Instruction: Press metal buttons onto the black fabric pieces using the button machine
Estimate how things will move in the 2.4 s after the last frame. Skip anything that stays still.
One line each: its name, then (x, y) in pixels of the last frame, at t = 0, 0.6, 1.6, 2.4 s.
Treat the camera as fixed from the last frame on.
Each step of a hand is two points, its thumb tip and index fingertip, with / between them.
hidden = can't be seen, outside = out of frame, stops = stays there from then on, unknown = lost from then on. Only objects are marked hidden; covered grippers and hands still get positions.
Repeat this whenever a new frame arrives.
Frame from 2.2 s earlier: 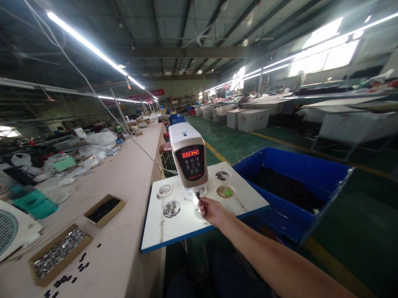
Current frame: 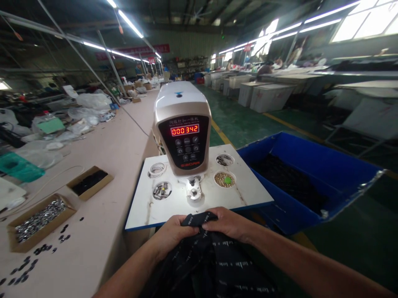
black printed fabric piece: (200, 252) (200, 226) (200, 223) (198, 226)
left hand: (200, 231)/(202, 228) (195, 194)/(194, 195) (194, 189)/(196, 187) (188, 187)/(188, 187)
right hand: (202, 230)/(201, 228) (198, 194)/(200, 194) (195, 184)/(197, 187) (197, 185)/(197, 183)

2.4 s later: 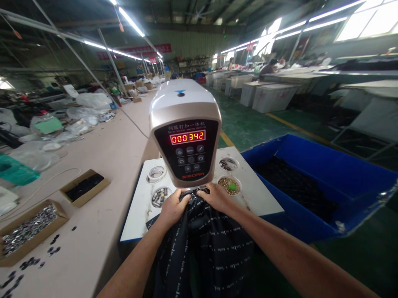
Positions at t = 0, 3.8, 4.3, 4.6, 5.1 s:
black printed fabric piece: (200, 238) hidden hidden hidden outside

